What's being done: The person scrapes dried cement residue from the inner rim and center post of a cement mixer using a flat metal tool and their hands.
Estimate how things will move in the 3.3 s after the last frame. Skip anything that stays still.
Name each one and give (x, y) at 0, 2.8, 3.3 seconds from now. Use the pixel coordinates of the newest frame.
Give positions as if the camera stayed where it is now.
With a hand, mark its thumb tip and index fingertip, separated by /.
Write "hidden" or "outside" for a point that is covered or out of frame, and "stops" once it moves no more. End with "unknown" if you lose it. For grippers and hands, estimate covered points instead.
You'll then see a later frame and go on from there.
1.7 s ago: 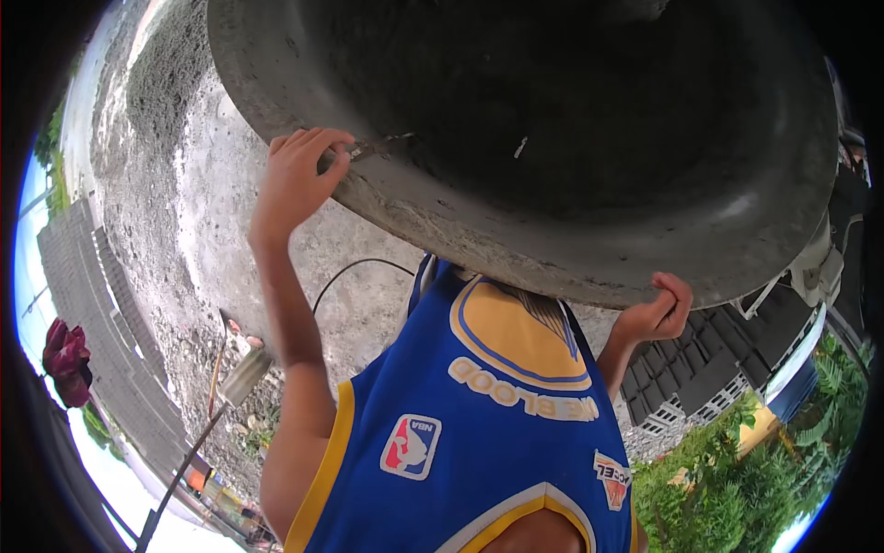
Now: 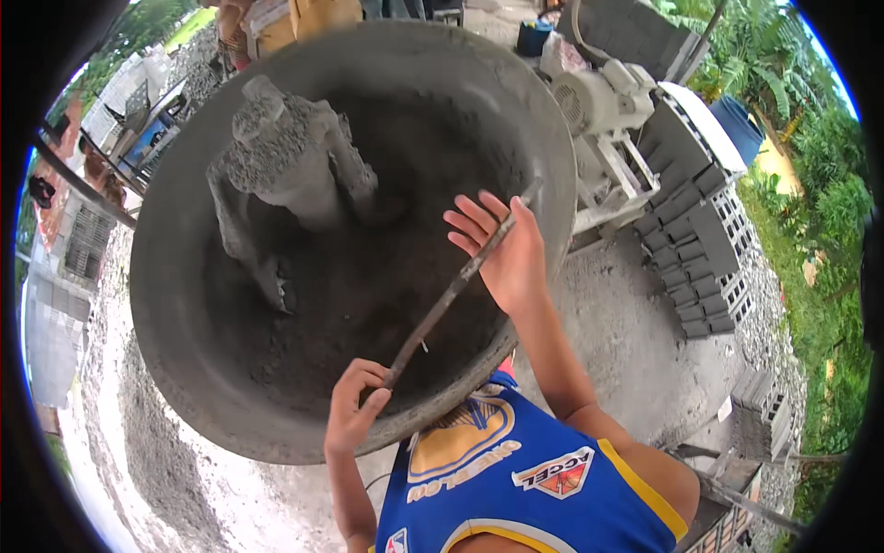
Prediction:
long flat metal scraper bar: (463, 279) (529, 285) (485, 291)
left hand: (386, 392)/(381, 388) (379, 382)/(379, 375) (402, 374)/(398, 363)
right hand: (521, 200)/(494, 202) (577, 175)/(537, 245) (504, 212)/(509, 267)

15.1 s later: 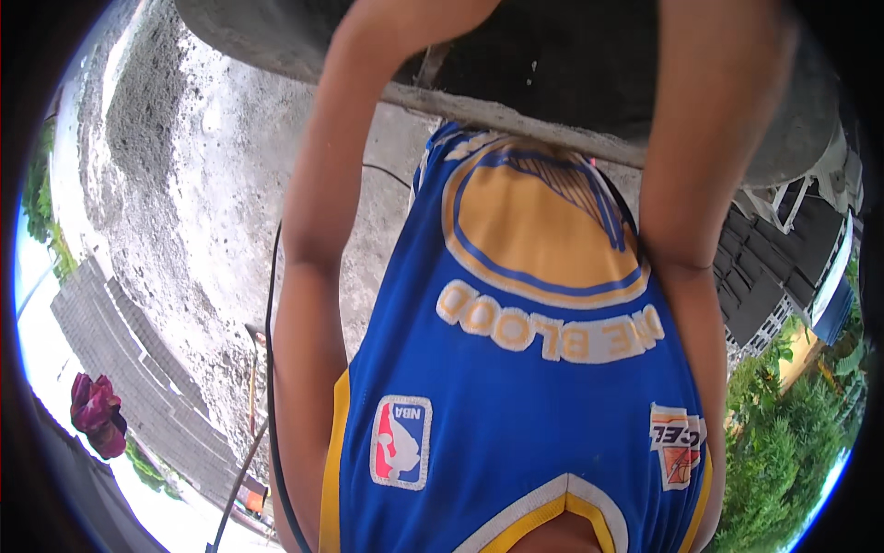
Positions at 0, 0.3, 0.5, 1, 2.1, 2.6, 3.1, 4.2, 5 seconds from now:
long flat metal scraper bar: (435, 58) (426, 62) (371, 33) (379, 31) (559, 99) (532, 100) (503, 67) (532, 89) (496, 80)

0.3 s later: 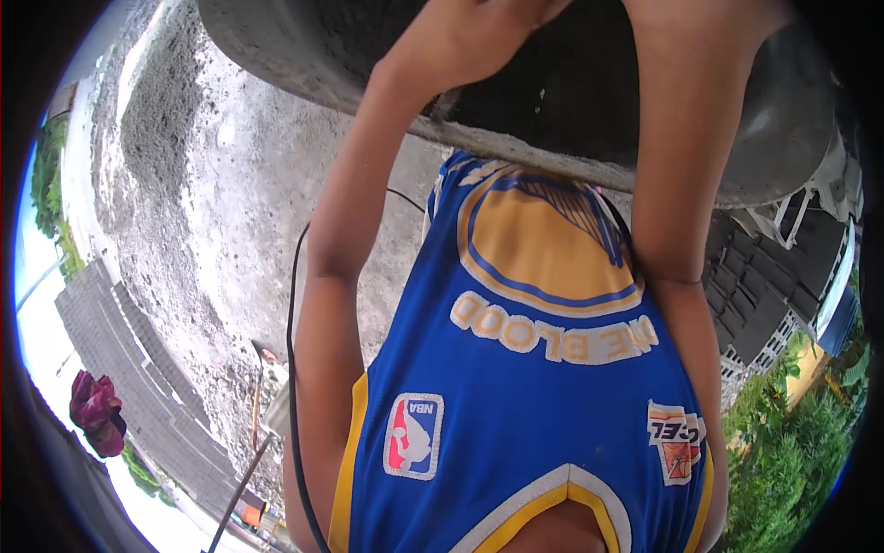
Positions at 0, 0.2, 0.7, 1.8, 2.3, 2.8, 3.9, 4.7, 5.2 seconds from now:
long flat metal scraper bar: (447, 100) (405, 75) (408, 70) (562, 129) (537, 130) (512, 100) (537, 121) (506, 113) (490, 111)
left hand: outside/(551, 4) outside outside (575, 151)/(504, 131) (555, 148)/(486, 128) (527, 117)/(461, 109) (558, 143)/(493, 120) (501, 135)/(434, 113) (502, 137)/(431, 104)

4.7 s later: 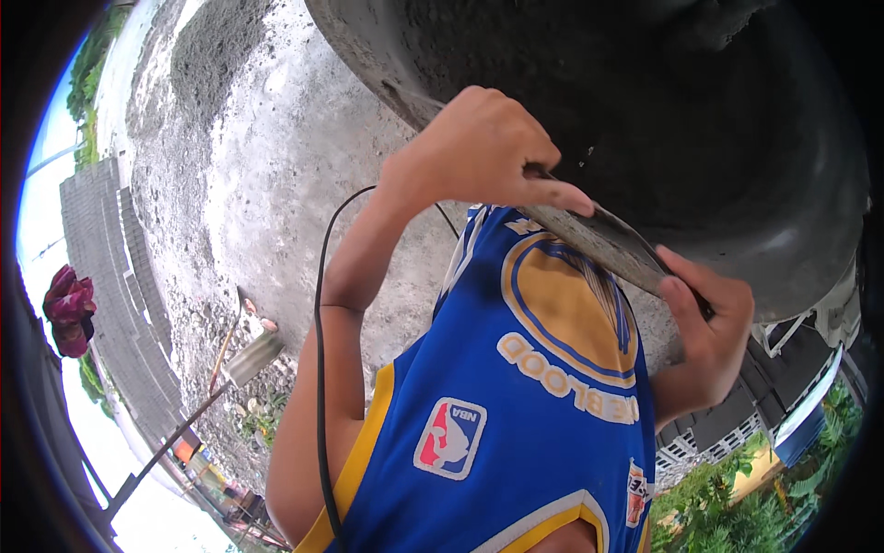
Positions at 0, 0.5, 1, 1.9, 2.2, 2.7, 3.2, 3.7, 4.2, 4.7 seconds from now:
long flat metal scraper bar: (573, 191) (563, 188) (550, 166) (532, 127) (531, 146) (515, 146) (462, 87) (447, 46) (489, 60) (492, 121)
left hand: (559, 206)/(507, 162) (561, 210)/(509, 155) (547, 188)/(495, 137) (514, 147)/(462, 98) (515, 156)/(458, 116) (495, 145)/(445, 101) (460, 107)/(420, 72) (453, 68)/(403, 45) (477, 90)/(422, 59) (479, 125)/(428, 88)
right hand: (664, 276)/(662, 244) (675, 278)/(670, 245) (658, 237)/(652, 210) (628, 185)/(620, 171) (617, 198)/(604, 186) (600, 192)/(586, 178) (553, 145)/(543, 126) (529, 111)/(525, 93) (586, 117)/(575, 113) (576, 184)/(566, 160)

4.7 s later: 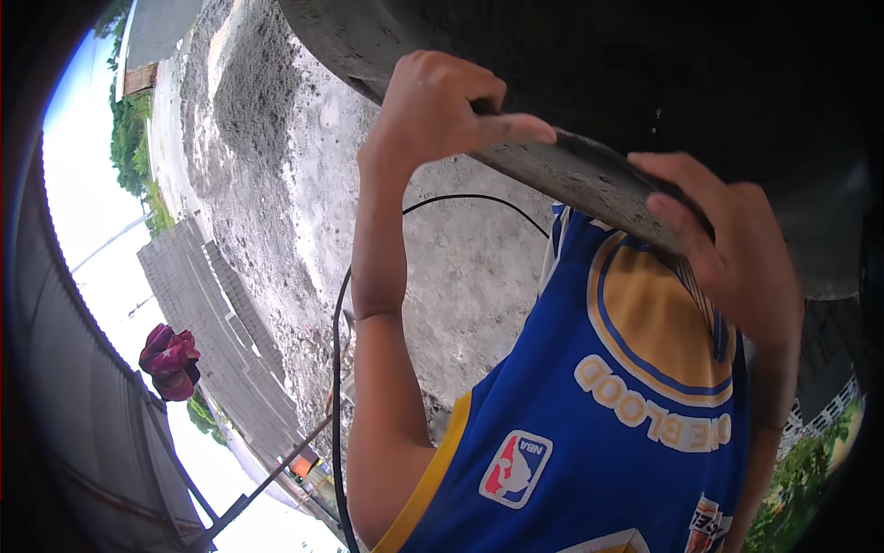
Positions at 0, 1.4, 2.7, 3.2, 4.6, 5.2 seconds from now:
long flat metal scraper bar: (546, 130) (550, 143) (546, 154) (490, 107) (410, 26) (459, 61)
left hand: (536, 133)/(469, 104) (534, 154)/(480, 114) (548, 176)/(486, 134) (486, 125)/(436, 88) (420, 47)/(379, 32) (460, 76)/(411, 58)
right hand: (653, 190)/(637, 159) (631, 195)/(603, 155) (642, 213)/(621, 179) (573, 164)/(554, 131) (468, 40)/(464, 29) (525, 88)/(514, 84)

